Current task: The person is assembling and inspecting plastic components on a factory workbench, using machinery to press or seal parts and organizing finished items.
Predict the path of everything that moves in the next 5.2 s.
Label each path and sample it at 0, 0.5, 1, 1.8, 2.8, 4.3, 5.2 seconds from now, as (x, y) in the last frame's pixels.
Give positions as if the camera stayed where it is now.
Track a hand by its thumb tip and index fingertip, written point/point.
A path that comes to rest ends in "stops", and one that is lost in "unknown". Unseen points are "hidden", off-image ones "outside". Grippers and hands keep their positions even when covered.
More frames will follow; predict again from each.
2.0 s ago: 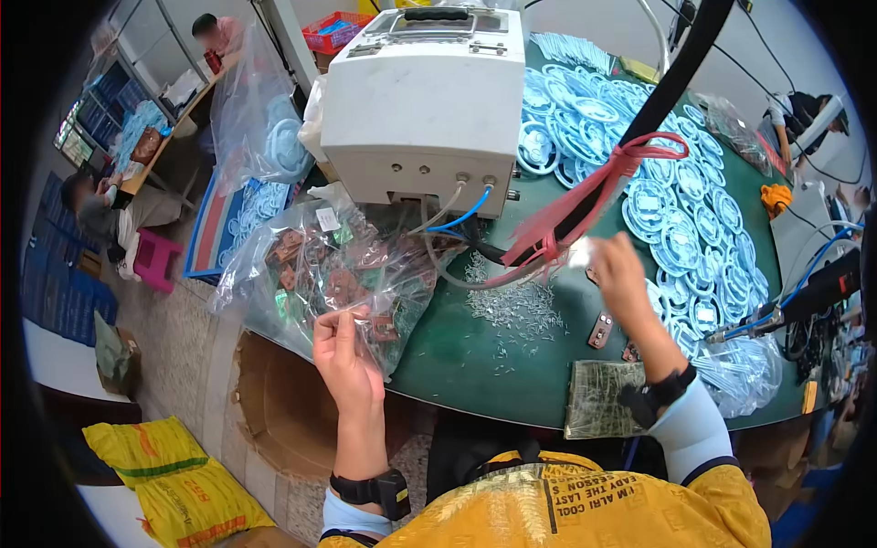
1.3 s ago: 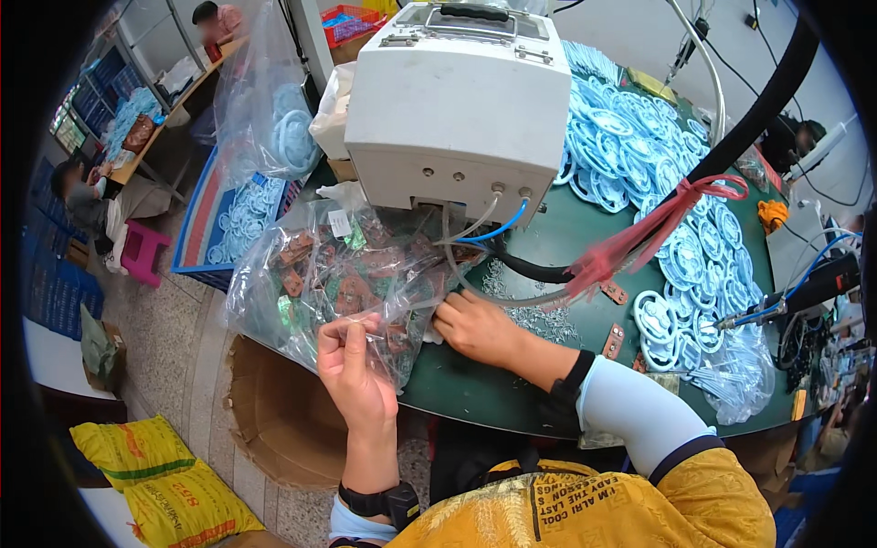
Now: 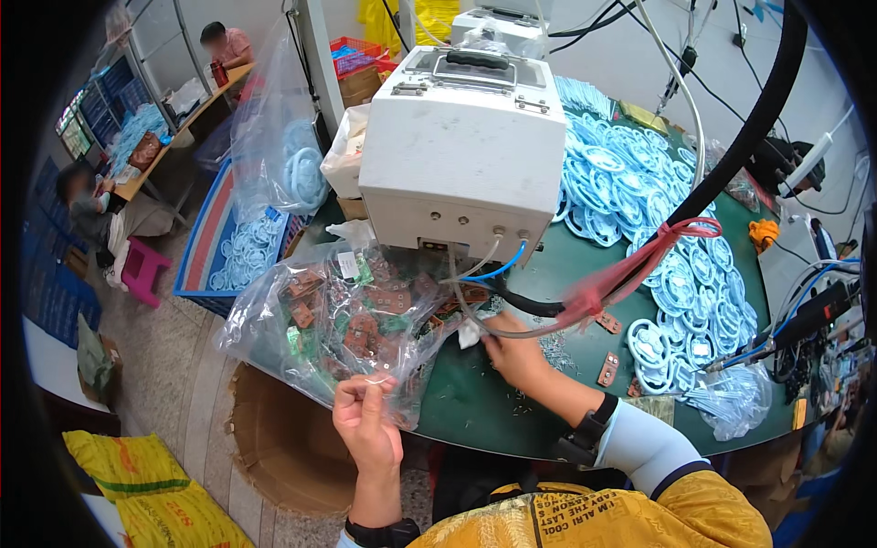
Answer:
crumpled white tissue: (471, 332) (472, 316) (466, 356) (435, 341) hidden (479, 367) (511, 367)
left hand: (374, 386)/(371, 387) (381, 390)/(377, 389) (368, 382)/(365, 381) (341, 346)/(340, 347) (354, 364)/(350, 368) (472, 376)/(473, 362) (456, 253)/(462, 256)
right hand: (484, 338)/(480, 326) (476, 309)/(468, 308) (476, 367)/(470, 357) (444, 383)/(425, 361) (440, 351)/(438, 330) (484, 393)/(485, 383) (549, 394)/(544, 379)

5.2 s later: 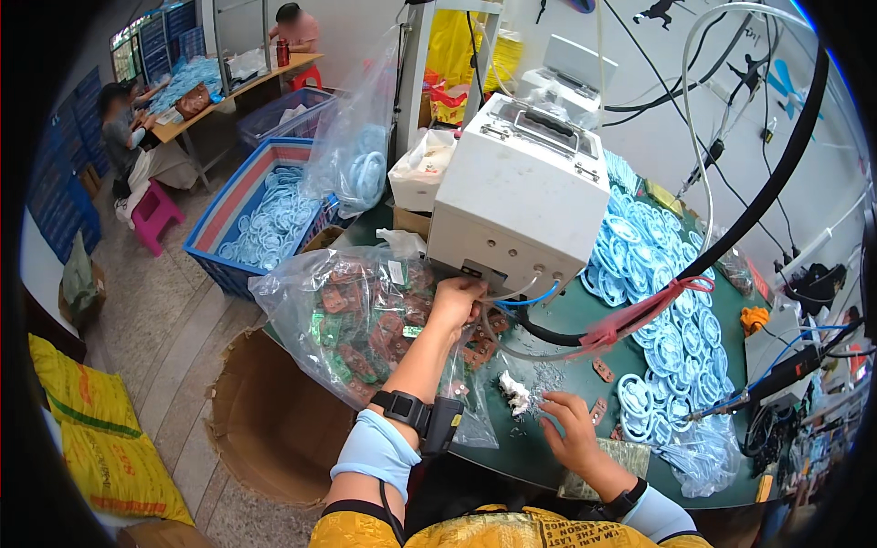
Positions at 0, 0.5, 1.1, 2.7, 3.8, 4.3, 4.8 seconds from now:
crumpled white tissue: (515, 392) (508, 379) (521, 384) hidden hidden (497, 346) hidden
left hand: (485, 283)/(489, 287) (480, 287)/(485, 292) (477, 293)/(484, 297) (474, 356)/(464, 348) (454, 333)/(451, 333) (448, 333)/(445, 334) (437, 333)/(434, 333)
right hand: (544, 422)/(544, 406) (510, 397)/(514, 380) (520, 380)/(521, 373) (541, 302)/(541, 295) (490, 330)/(489, 315) (505, 355)/(509, 347) (492, 325)/(493, 319)

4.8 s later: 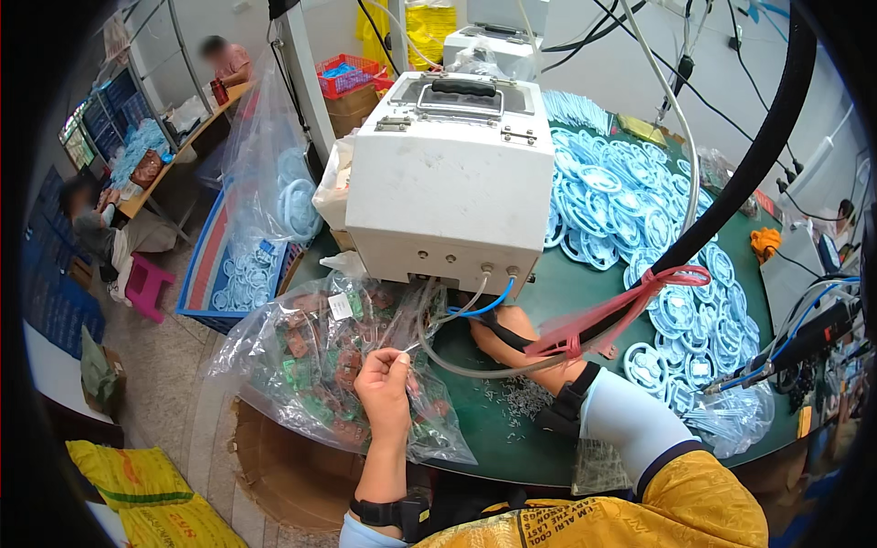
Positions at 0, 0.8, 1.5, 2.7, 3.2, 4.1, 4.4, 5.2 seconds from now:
left hand: (404, 355)/(401, 355) (402, 356)/(400, 359) (378, 345)/(379, 347) (396, 345)/(393, 349) (390, 348)/(388, 351) (393, 363)/(391, 365) stops
right hand: (472, 322)/(473, 314) (469, 360)/(468, 329) (676, 428)/(678, 425) (683, 405)/(684, 406) (499, 410)/(500, 401) (468, 353)/(467, 337) (463, 340)/(470, 331) (449, 354)/(452, 329)

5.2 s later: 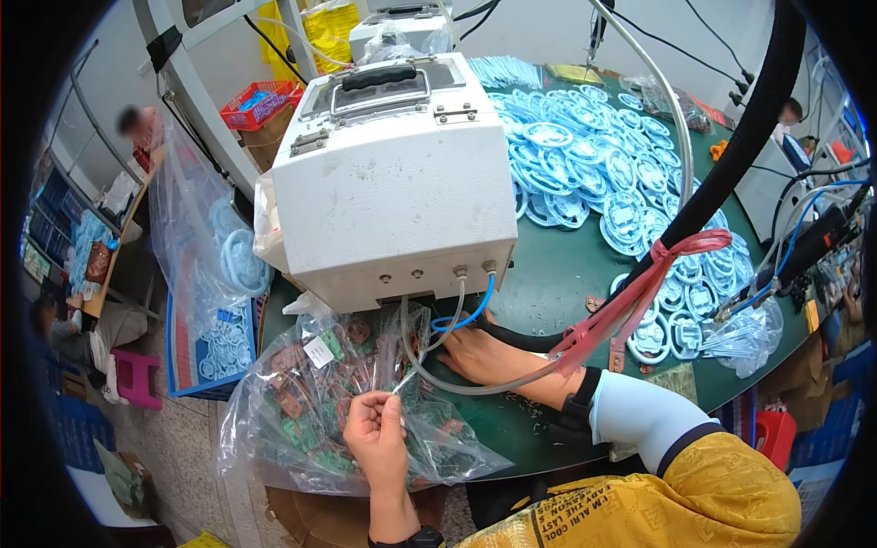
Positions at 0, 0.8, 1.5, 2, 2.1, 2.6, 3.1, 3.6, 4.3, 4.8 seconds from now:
clear plastic bag of circuit boards: (343, 400) (343, 400) (381, 387) (376, 393) (351, 418) (345, 427) (348, 424) (323, 406) (330, 411) (328, 417)
thin light-blue plastic stick: hidden hidden hidden hidden hidden (672, 364) (682, 365) (682, 365) (688, 352) (693, 353)
left hand: (393, 395)/(390, 397) (393, 395)/(390, 398) (372, 384)/(370, 387) (377, 376)/(371, 374) (369, 387)/(364, 384) (455, 382)/(447, 347) (456, 381)/(428, 377) (442, 396)/(424, 382) (430, 384)/(409, 380) (363, 377)/(358, 386)
right hand: (445, 362)/(441, 336) (453, 390)/(461, 362) (448, 338)/(456, 314) (548, 380)/(556, 372) (588, 389)/(590, 373) (674, 382)/(677, 375) (681, 383)/(686, 376) (679, 380)/(684, 375) (683, 375)/(688, 365) (694, 369)/(702, 354)

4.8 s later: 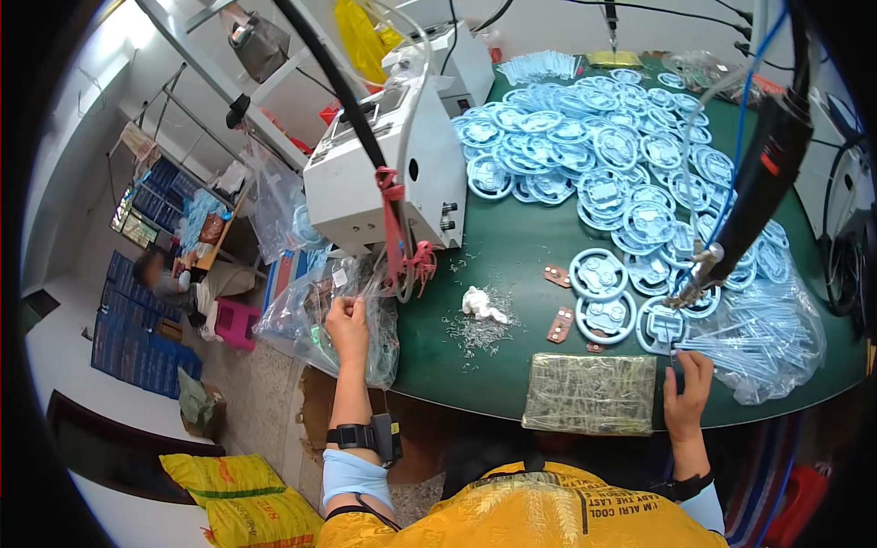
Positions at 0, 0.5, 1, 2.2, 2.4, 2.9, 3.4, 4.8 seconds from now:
crumpled white tissue: (481, 306) (481, 306) (481, 306) (481, 306) (481, 306) (463, 296) (488, 239) hidden
thin light-blue plastic stick: (671, 349) hidden hidden (674, 346) (613, 347) (602, 345) hidden (565, 294)
left hand: (359, 298)/(357, 305) (346, 297)/(350, 305) (356, 309)/(356, 315) (355, 317)/(355, 324) (356, 321)/(354, 324) (459, 306)/(456, 304) (464, 297)/(461, 281) (407, 299)/(401, 277)
right hand: (673, 371)/(682, 354) (522, 277)/(520, 256) (490, 287)/(483, 260) (672, 374)/(681, 368) (613, 359)/(620, 350) (595, 351)/(601, 342) (493, 241)/(491, 227) (455, 293)/(438, 276)

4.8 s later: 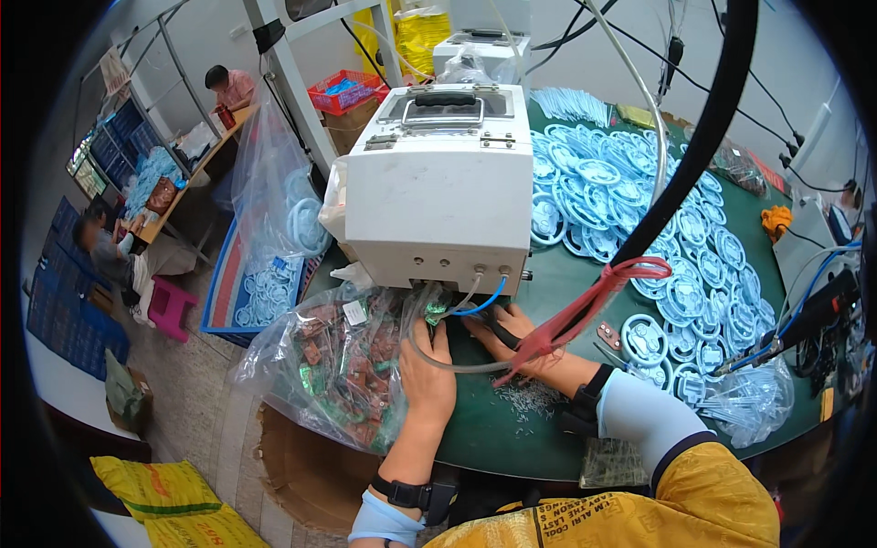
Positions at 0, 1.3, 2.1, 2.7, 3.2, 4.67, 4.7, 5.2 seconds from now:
clear plastic bag of circuit boards: (336, 363) (345, 360) (364, 362) stops
crumpled white tissue: hidden hidden hidden (526, 278) hidden (515, 301) (518, 305) hidden
left hand: (440, 347)/(437, 320) (426, 360)/(425, 327) (496, 389)/(496, 364) (510, 323)/(480, 291) (501, 330)/(462, 303) (513, 340)/(488, 306) (514, 348)/(491, 313) (515, 331)/(487, 296)
right hand: (483, 340)/(466, 319) (508, 334)/(510, 313) (502, 276)/(499, 273) (502, 311)/(493, 290) (544, 309)/(541, 304) (520, 317)/(504, 308) (522, 321)/(506, 314) (507, 307)/(499, 285)

